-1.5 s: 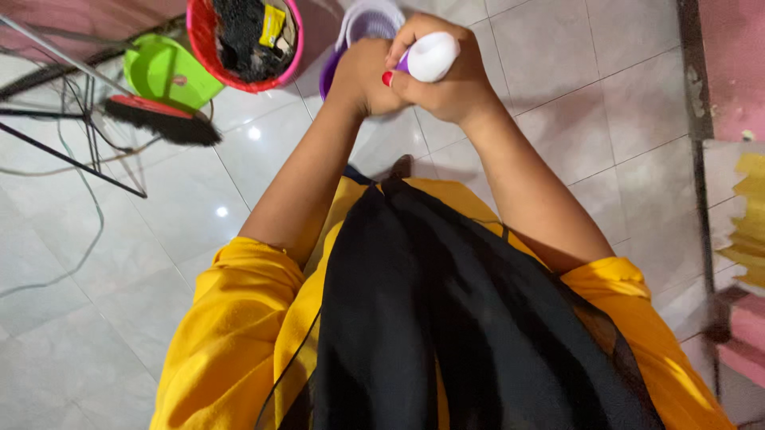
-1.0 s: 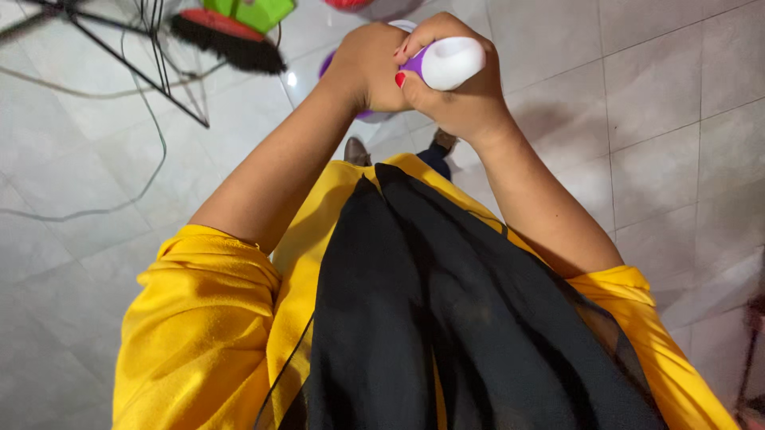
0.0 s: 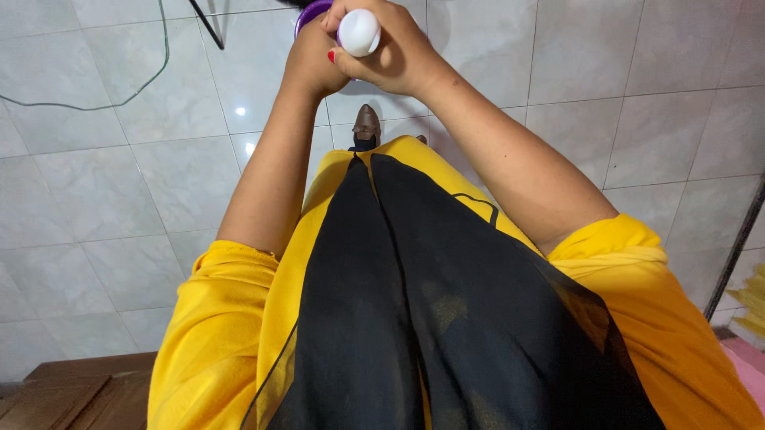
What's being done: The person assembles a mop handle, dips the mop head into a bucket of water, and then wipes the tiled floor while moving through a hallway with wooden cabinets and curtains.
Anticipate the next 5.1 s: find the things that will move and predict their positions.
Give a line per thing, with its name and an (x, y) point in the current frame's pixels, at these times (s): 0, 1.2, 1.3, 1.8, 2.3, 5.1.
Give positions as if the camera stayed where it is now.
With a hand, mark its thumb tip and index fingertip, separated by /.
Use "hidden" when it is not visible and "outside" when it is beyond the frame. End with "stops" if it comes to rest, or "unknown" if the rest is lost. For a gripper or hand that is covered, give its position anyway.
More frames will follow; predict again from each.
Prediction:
purple and white spin mop: (354, 36) (385, 77) (380, 61) (336, 0) (297, 42) (517, 165)
left hand: (369, 52)/(359, 31) (399, 76)/(377, 48) (394, 55)/(373, 29) (359, 12)/outside (322, 62)/(323, 36) (520, 162)/(534, 139)
right hand: (336, 57)/(334, 27) (353, 100)/(370, 109) (339, 68)/(355, 81) outside (272, 57)/(274, 29) outside

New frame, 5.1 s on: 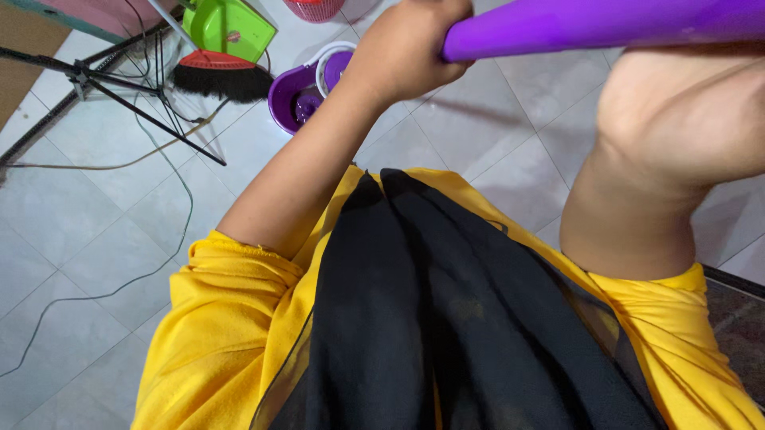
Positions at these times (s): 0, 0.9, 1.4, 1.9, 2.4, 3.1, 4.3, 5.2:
purple and white spin mop: (452, 44) outside (330, 4) (325, 34) (309, 52) (332, 35) (361, 27) outside
left hand: (470, 58)/(467, 31) (417, 19)/outside (375, 26)/outside (348, 52)/(345, 32) (335, 65)/(338, 44) (374, 64)/(372, 26) (383, 40)/(384, 15) (384, 5)/outside
right hand: outside outside outside (300, 23)/(306, 20) (287, 39)/(293, 35) outside/(326, 6) outside outside

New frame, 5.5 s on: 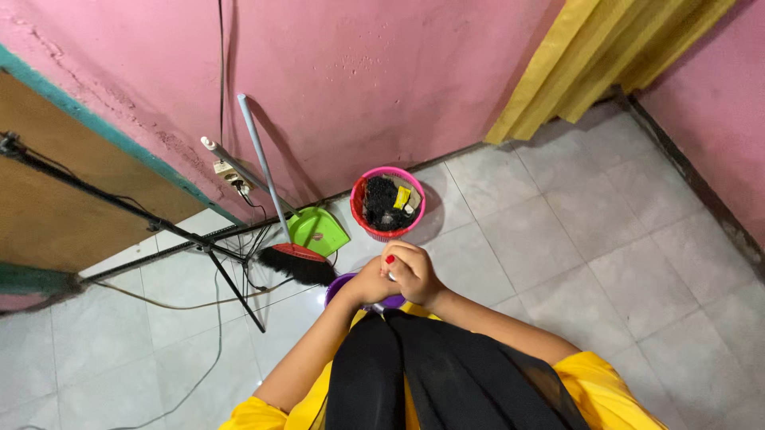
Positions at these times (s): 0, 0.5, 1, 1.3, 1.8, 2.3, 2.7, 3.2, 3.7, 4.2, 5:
purple and white spin mop: (390, 276) (379, 274) (385, 276) (390, 279) (403, 271) (394, 288) (388, 284) (398, 295) (383, 288) (396, 275) (398, 271)
left hand: (407, 287)/(409, 272) (395, 293)/(400, 283) (404, 292)/(415, 263) (403, 297)/(408, 283) (415, 294)/(419, 278) (406, 311)/(410, 292) (401, 299)/(405, 282) (403, 317)/(410, 297) (394, 303)/(398, 290) (413, 293)/(420, 273) (409, 291)/(417, 267)
right hand: (386, 260)/(387, 272) (377, 261)/(378, 272) (386, 264)/(384, 270) (383, 275)/(383, 280) (395, 263)/(396, 272) (388, 281)/(389, 287) (376, 278)/(381, 282) (391, 295)/(393, 295) (370, 291)/(372, 288) (393, 266)/(393, 266) (393, 266)/(397, 265)

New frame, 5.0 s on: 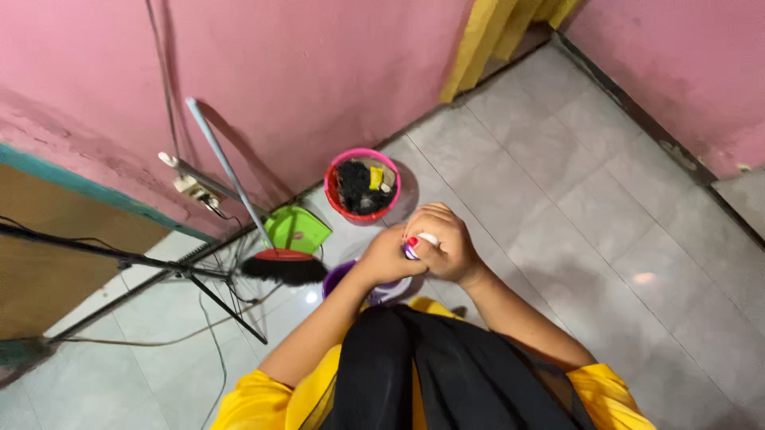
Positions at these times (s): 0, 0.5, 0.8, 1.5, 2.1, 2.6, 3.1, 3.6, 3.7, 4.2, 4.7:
purple and white spin mop: (411, 250) (401, 266) (447, 245) (449, 254) (411, 260) (414, 265) (417, 260) (443, 257) (434, 261) (421, 272) (421, 257)
left hand: (423, 266)/(424, 241) (417, 271)/(413, 257) (461, 255)/(449, 234) (459, 264)/(446, 246) (424, 267)/(417, 252) (433, 254)/(428, 240) (426, 261)/(419, 249) (455, 257)/(446, 236) (441, 264)/(433, 248) (432, 284)/(424, 256) (432, 268)/(424, 252)
right hand: (412, 246)/(413, 243) (397, 266)/(399, 263) (462, 244)/(459, 238) (453, 263)/(449, 256) (410, 269)/(410, 259) (421, 261)/(424, 257) (415, 266)/(417, 253) (450, 262)/(449, 248) (433, 268)/(435, 256) (420, 283)/(417, 272) (426, 261)/(421, 256)

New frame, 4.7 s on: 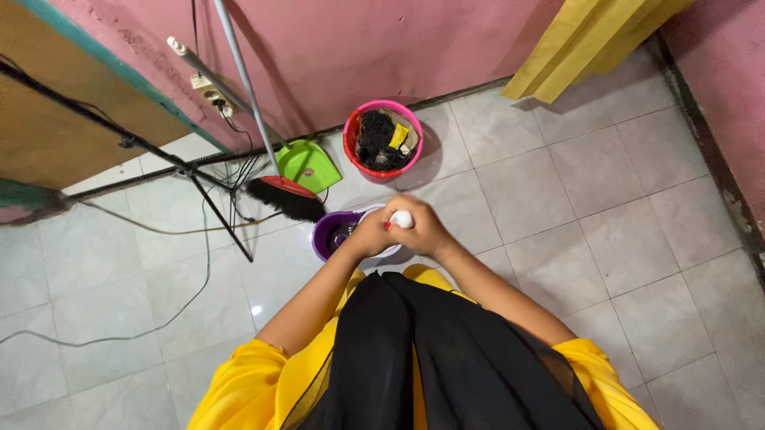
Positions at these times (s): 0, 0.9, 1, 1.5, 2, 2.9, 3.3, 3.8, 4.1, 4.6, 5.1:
purple and white spin mop: (396, 221) (400, 214) (396, 225) (417, 211) (398, 230) (398, 232) (421, 222) (391, 230) (412, 216) (408, 216) (395, 236)
left hand: (406, 236)/(406, 218) (413, 230)/(413, 211) (407, 233)/(406, 221) (429, 230)/(434, 195) (411, 237)/(415, 220) (412, 243)/(412, 227) (434, 241)/(440, 216) (407, 242)/(407, 228) (422, 239)/(423, 219) (419, 235)/(421, 217) (404, 252)/(408, 233)
right hand: (393, 224)/(390, 217) (395, 215)/(398, 212) (391, 222)/(394, 219) (416, 206)/(416, 194) (391, 232)/(392, 226) (392, 232)/(393, 230) (424, 219)/(425, 215) (385, 232)/(386, 230) (408, 215)/(408, 215) (398, 215)/(403, 215) (385, 245)/(391, 235)

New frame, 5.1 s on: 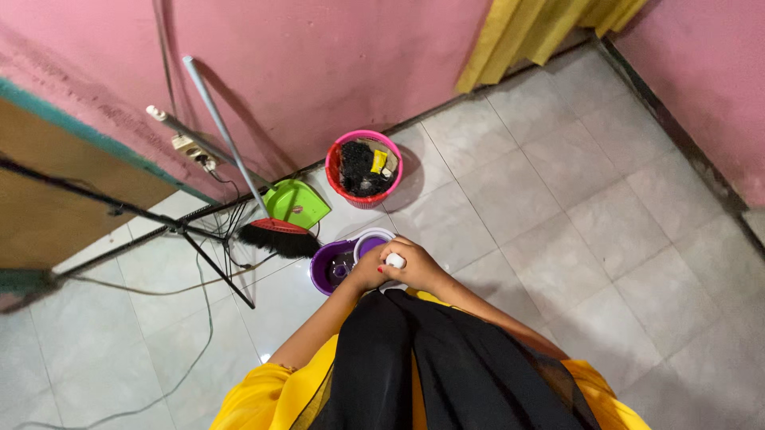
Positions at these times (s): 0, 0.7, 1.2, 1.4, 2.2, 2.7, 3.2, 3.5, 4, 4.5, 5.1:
purple and white spin mop: (390, 260) (551, 310) (653, 299) (636, 254) (654, 130) (655, 119) (670, 111) (699, 115) (745, 96) outside outside
left hand: (402, 274)/(402, 255) (510, 310)/(505, 300) (589, 289)/(582, 276) (580, 248)/(575, 241) (637, 164)/(633, 158) (622, 166)/(642, 154) (648, 146)/(657, 138) (676, 159)/(678, 153) (729, 134)/(734, 130) outside outside
right hand: (382, 270)/(386, 260) outside outside (758, 364)/outside (662, 154)/(668, 142) (660, 147)/(664, 141) (663, 133)/(669, 126) (712, 144)/(716, 132) (763, 127)/outside outside outside

